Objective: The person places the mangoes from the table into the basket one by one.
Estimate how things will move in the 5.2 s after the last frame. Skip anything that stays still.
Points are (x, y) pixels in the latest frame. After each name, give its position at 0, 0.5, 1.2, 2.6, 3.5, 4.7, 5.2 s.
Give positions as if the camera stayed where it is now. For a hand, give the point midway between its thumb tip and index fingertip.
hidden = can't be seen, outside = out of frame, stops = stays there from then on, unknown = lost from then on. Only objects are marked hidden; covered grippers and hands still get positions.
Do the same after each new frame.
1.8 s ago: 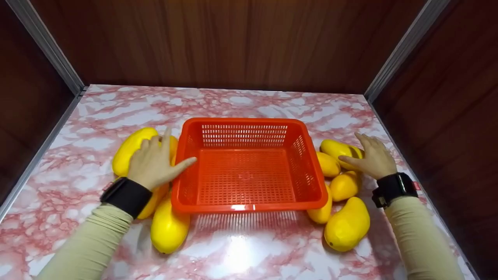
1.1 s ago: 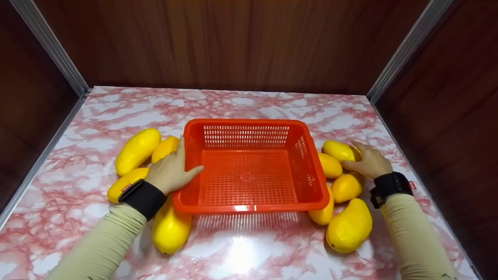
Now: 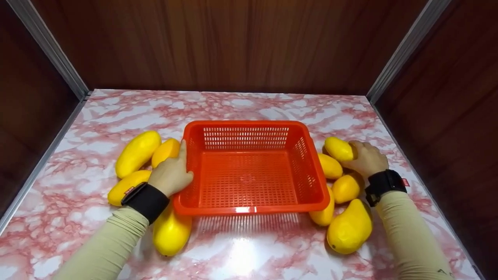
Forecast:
long yellow mango: (342, 151) (344, 134) (330, 111) (270, 111) (259, 128) (255, 152) (254, 156)
right hand: (346, 149) (350, 134) (336, 113) (277, 114) (265, 129) (262, 150) (262, 154)

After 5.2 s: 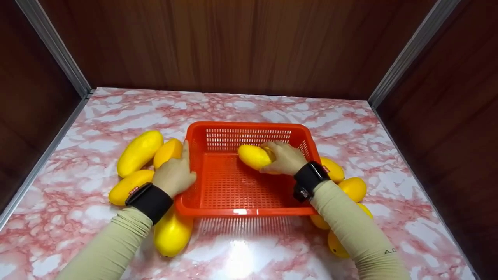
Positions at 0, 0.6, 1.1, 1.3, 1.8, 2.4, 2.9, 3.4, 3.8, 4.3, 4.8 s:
right hand: (264, 156) (264, 158) (264, 160) (264, 160) (262, 160) (262, 151) (271, 138) (291, 126) (313, 125) (329, 136) (326, 158)

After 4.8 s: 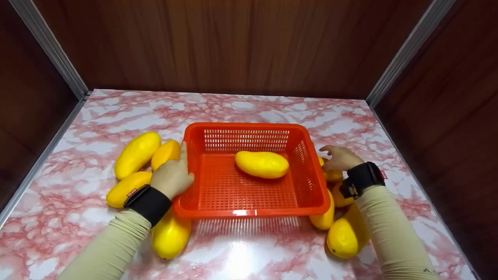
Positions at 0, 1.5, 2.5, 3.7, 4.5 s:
small orange-yellow mango: (330, 171) (328, 169) (324, 152) (329, 117) (308, 112)
right hand: (324, 158) (321, 159) (328, 149) (333, 114) (312, 108)

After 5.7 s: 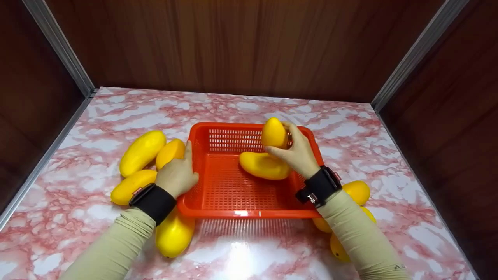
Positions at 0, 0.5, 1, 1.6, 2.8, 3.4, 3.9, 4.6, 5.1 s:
small orange-yellow mango: (274, 136) (265, 150) (261, 166) (260, 180) (264, 187) stops
right hand: (275, 133) (265, 146) (259, 161) (259, 177) (263, 183) (265, 170) (289, 145) (328, 153) (337, 179)

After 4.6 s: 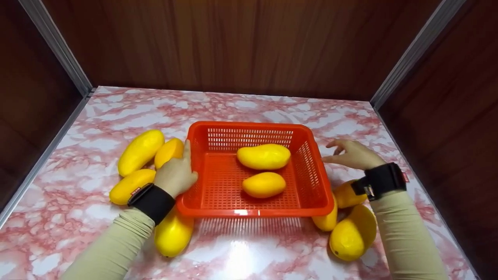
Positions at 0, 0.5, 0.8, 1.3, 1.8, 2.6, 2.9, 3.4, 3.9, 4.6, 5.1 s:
small orange-yellow mango: (349, 194) (349, 194) (349, 194) (350, 195) (349, 192) (346, 186) (343, 176) (338, 151) (333, 134) (318, 128) (300, 131)
right hand: (327, 152) (336, 177) (339, 185) (345, 190) (343, 187) (342, 187) (339, 176) (339, 148) (334, 130) (320, 121) (301, 125)

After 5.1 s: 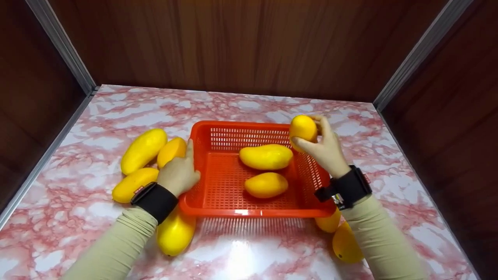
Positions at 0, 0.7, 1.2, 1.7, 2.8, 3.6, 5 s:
small orange-yellow mango: (303, 132) (284, 147) (280, 158) (283, 164) (282, 177) stops
right hand: (304, 126) (285, 142) (282, 152) (283, 157) (279, 169) (279, 164) (325, 151)

